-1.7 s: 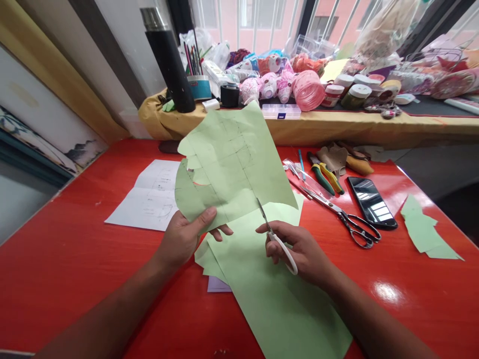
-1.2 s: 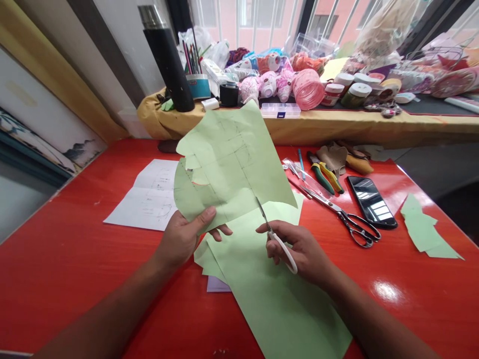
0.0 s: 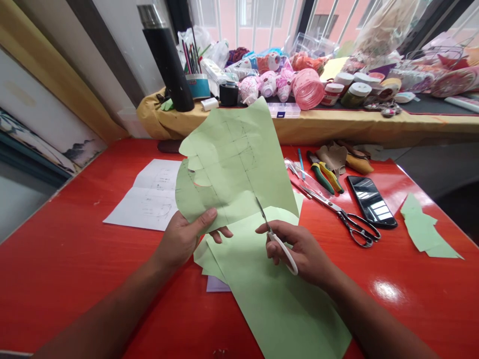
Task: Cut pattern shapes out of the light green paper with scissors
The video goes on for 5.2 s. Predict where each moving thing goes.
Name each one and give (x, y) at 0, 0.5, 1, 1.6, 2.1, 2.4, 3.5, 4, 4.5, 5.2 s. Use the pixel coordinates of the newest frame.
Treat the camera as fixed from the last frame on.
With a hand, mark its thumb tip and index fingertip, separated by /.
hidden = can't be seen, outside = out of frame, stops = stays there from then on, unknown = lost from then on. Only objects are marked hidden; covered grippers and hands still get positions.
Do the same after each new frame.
light green paper with pencil pattern: (235, 167) (237, 170) (238, 169) (239, 171) (238, 171) (240, 172) (242, 173) (242, 176) stops
left hand: (221, 206)/(227, 213) (222, 206)/(228, 216) (223, 208)/(229, 210) (224, 209)/(229, 210) (225, 209)/(230, 213) (225, 210)/(230, 213) (225, 212)/(231, 216) (225, 212)/(232, 220) (226, 214)/(233, 225) (225, 216)/(232, 226)

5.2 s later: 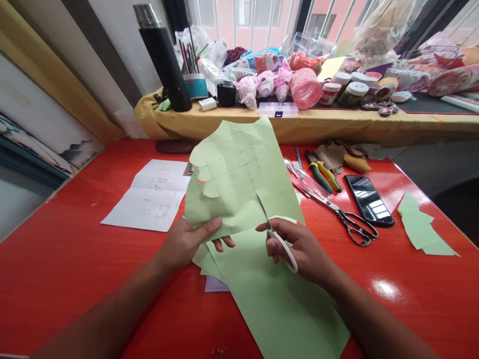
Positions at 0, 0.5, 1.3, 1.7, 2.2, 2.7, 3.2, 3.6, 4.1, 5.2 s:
light green paper with pencil pattern: (242, 177) (244, 179) (244, 182) (245, 183) (220, 165) (240, 172) (257, 224) (250, 239) (240, 211) (228, 191)
white-handled scissors: (275, 235) (275, 235) (275, 235) (274, 234) (279, 226) (300, 213) (295, 186) (289, 197) (293, 215) (271, 239)
left hand: (224, 216)/(231, 226) (225, 217)/(231, 228) (226, 221)/(232, 233) (226, 220)/(231, 233) (210, 199)/(216, 205) (219, 210)/(221, 223) (222, 217)/(226, 198) (214, 215)/(214, 217) (224, 220)/(223, 224) (210, 206)/(220, 199)
right hand: (261, 239)/(257, 234) (262, 239)/(257, 234) (262, 240)/(273, 251) (262, 239)/(268, 248) (268, 227)/(264, 224) (288, 206)/(283, 207) (280, 218)/(289, 223) (274, 225)/(282, 226) (281, 208)/(281, 212) (264, 245)/(255, 238)

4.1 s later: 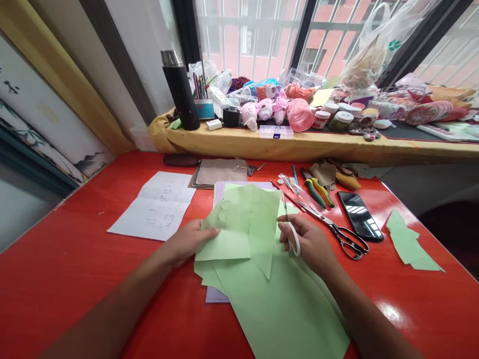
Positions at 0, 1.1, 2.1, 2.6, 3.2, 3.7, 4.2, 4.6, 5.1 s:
light green paper with pencil pattern: (241, 222) (231, 203) (234, 204) (217, 186) (221, 186) (226, 202) (239, 214) (229, 210) (245, 221)
white-handled scissors: (290, 227) (270, 250) (284, 229) (275, 241) (269, 246) (267, 246) (284, 225) (277, 230) (287, 228)
left hand: (226, 230)/(225, 234) (215, 217)/(223, 210) (216, 212)/(213, 210) (200, 197)/(198, 192) (207, 205)/(205, 199) (217, 213)/(217, 208) (223, 218)/(223, 212) (214, 208)/(212, 196) (244, 238)/(252, 232)
right hand: (279, 221)/(279, 225) (263, 254)/(255, 248) (275, 224)/(268, 226) (268, 238)/(259, 239) (268, 244)/(252, 246) (264, 241)/(251, 247) (276, 220)/(269, 224) (272, 223)/(265, 230) (273, 223)/(273, 226)

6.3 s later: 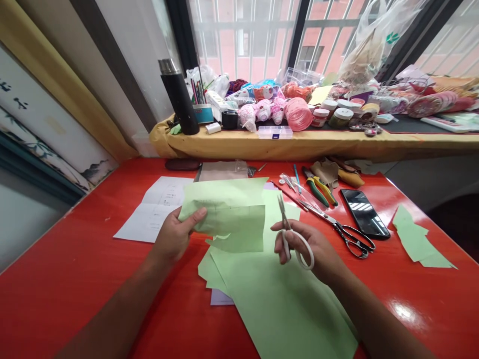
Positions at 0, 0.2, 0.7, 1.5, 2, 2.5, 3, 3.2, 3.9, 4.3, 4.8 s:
light green paper with pencil pattern: (227, 211) (226, 208) (226, 207) (225, 202) (228, 205) (231, 213) (232, 215) (230, 216) (233, 220) (235, 223) (239, 225)
white-handled scissors: (289, 232) (279, 247) (285, 238) (282, 239) (276, 246) stops
left hand: (207, 207)/(207, 204) (204, 209)/(203, 203) (204, 206)/(202, 201) (209, 212)/(209, 211) (209, 212)/(208, 207) (215, 213)/(214, 210) (218, 218)/(217, 215) (222, 222)/(220, 223) (225, 224)/(226, 223) (223, 223)/(224, 221) (223, 226)/(224, 227)
right hand: (282, 230)/(271, 232) (279, 243)/(263, 249) (289, 232)/(267, 242) (293, 226)/(265, 243) (276, 245)/(259, 247) (269, 254)/(257, 249) (263, 253)/(256, 247) (262, 256)/(257, 248) (260, 252)/(259, 246) (262, 254)/(260, 249) (264, 254)/(260, 250)

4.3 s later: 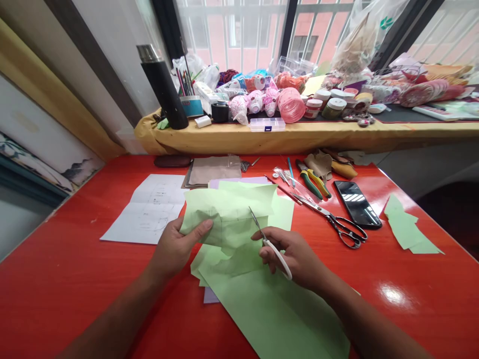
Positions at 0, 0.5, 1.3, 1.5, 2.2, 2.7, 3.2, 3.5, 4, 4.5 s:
light green paper with pencil pattern: (227, 219) (230, 222) (230, 230) (230, 232) (231, 245) (230, 247) (219, 226) (222, 239) (218, 235) (224, 249)
white-handled scissors: (267, 242) (268, 243) (269, 242) (268, 242) (268, 243) (267, 242) (289, 214) (273, 213) (266, 209) (353, 211)
small light green paper offcut: hidden hidden hidden hidden hidden hidden (261, 201) (261, 201) (257, 202) (328, 191)
left hand: (213, 220)/(215, 218) (213, 223)/(216, 224) (217, 230)/(219, 235) (219, 232)/(220, 237) (220, 239)/(218, 247) (220, 239)/(218, 247) (201, 209)/(202, 208) (205, 214)/(207, 216) (210, 220)/(213, 222) (215, 225)/(214, 231)
right hand: (254, 250)/(253, 244) (256, 250)/(253, 246) (257, 249)/(255, 247) (256, 248)/(256, 250) (257, 247)/(254, 249) (257, 247)/(257, 250) (275, 214)/(277, 210) (267, 215)/(270, 212) (262, 211)/(266, 213) (343, 200)/(342, 207)

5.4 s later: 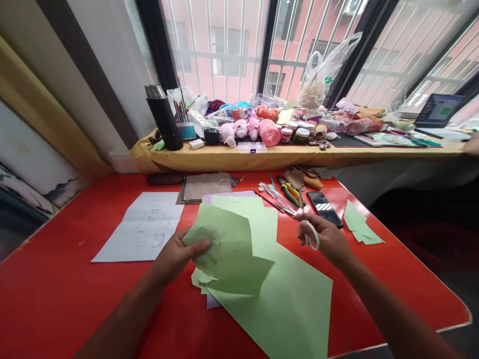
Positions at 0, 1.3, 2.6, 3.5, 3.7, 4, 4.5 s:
light green paper with pencil pattern: (227, 249) (239, 225) (210, 214) (211, 220) stops
white-handled scissors: (308, 227) (271, 218) (247, 248) stops
left hand: (213, 240)/(214, 238) (224, 231)/(226, 232) (199, 214)/(199, 216) (203, 217)/(203, 222) stops
right hand: (300, 220)/(295, 220) (258, 214)/(259, 217) (240, 252)/(236, 251) (237, 256)/(244, 263) (236, 255)/(243, 263) stops

